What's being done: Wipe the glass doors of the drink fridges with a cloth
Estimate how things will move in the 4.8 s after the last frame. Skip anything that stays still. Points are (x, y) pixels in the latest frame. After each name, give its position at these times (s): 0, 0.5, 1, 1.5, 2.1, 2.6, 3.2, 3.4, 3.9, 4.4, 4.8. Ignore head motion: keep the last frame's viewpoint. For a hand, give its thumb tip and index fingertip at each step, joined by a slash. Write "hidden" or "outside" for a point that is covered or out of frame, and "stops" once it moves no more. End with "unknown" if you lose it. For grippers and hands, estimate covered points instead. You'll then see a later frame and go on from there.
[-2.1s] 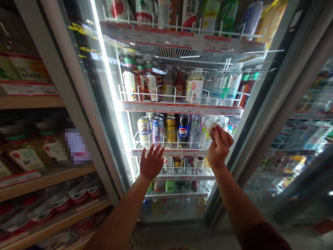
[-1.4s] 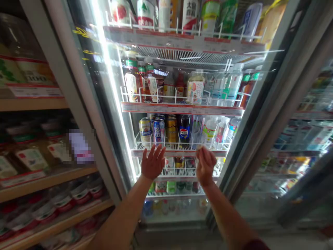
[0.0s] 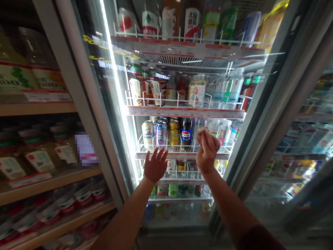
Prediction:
small crumpled beige cloth: (201, 133) (187, 126) (182, 134) (173, 139) (184, 147) (193, 152) (214, 138) (198, 153) (184, 143) (167, 131) (162, 134)
right hand: (201, 145)/(203, 135) (191, 137)/(190, 127) (189, 144)/(186, 134) (180, 146)/(177, 136) (191, 154)/(186, 146) (198, 160)/(194, 152) (215, 149)/(215, 139) (201, 159)/(199, 151) (189, 150)/(187, 142) (174, 140)/(169, 129) (171, 140)/(165, 131)

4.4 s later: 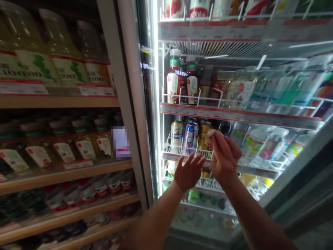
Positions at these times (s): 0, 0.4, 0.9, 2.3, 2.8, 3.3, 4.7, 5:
small crumpled beige cloth: (210, 135) (203, 138) (206, 132) (184, 167) (198, 177) (218, 183) (227, 166) (246, 148)
left hand: (200, 168)/(204, 159) (200, 170)/(205, 161) (200, 173)/(205, 164) (180, 151)/(177, 137) (180, 151)/(177, 135) (178, 150)/(171, 134) stops
right hand: (216, 146)/(217, 134) (212, 146)/(210, 135) (210, 141)/(206, 133) (193, 172)/(184, 165) (208, 182)/(198, 176) (230, 189)/(219, 182) (234, 177)/(229, 167) (244, 162)/(248, 153)

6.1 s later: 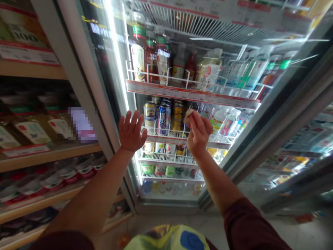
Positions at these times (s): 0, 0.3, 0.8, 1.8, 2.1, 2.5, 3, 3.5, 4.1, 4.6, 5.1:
small crumpled beige cloth: (189, 115) (195, 75) (184, 48) (239, 49) (200, 90) (205, 98) (217, 103) (231, 98) (269, 82) (274, 79) (224, 52)
right hand: (191, 128)/(191, 116) (200, 94)/(195, 78) (190, 65)/(185, 47) (239, 67)/(236, 47) (208, 102)/(200, 90) (215, 106)/(208, 94) (223, 112)/(217, 100) (233, 109)/(232, 95) (264, 98)/(269, 81) (271, 92)/(277, 73) (230, 70)/(223, 51)

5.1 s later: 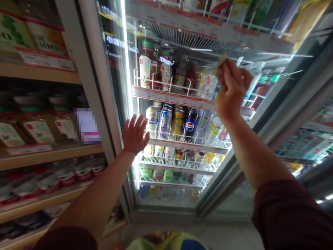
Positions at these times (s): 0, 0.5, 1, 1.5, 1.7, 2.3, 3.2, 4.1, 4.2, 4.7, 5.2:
small crumpled beige cloth: (221, 67) (183, 58) (139, 107) (150, 110) (140, 91) (166, 105) (166, 114) (150, 72) (170, 108) (143, 79) (130, 108)
left hand: (149, 133)/(147, 120) (149, 133)/(147, 120) (149, 133)/(146, 120) (152, 118)/(144, 108) (144, 101)/(134, 87) (160, 114)/(167, 102) (158, 120)/(169, 115) (150, 90)/(154, 75) (164, 121)/(172, 113) (145, 97)/(146, 82) (133, 122)/(136, 109)
right hand: (227, 81)/(221, 66) (192, 74)/(183, 59) (153, 120)/(138, 109) (181, 122)/(171, 106) (199, 130)/(198, 117) (199, 132)/(199, 120) (199, 133)/(200, 122) (203, 136)/(204, 125) stops

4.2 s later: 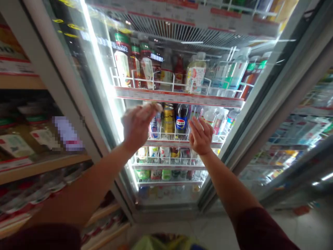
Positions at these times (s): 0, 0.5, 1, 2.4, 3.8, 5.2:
small crumpled beige cloth: (152, 108) (114, 77) (109, 111) (166, 110) (195, 109) (126, 95)
left hand: (147, 121)/(156, 112) (121, 98)/(119, 80) (115, 126)/(115, 112) (157, 120)/(167, 113) (181, 112)/(197, 106) (130, 113)/(134, 97)

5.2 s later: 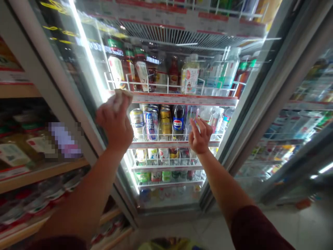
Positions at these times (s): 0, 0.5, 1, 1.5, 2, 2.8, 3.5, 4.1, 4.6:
small crumpled beige cloth: (121, 99) (105, 101) (126, 114) (140, 112) (159, 113) (176, 145) (184, 83) (176, 65) (154, 83)
left hand: (126, 116)/(129, 100) (114, 121)/(112, 104) (128, 129)/(129, 115) (143, 127)/(144, 114) (157, 127)/(162, 115) (170, 150)/(182, 145) (176, 99)/(186, 86) (171, 88)/(179, 74) (151, 104)/(154, 91)

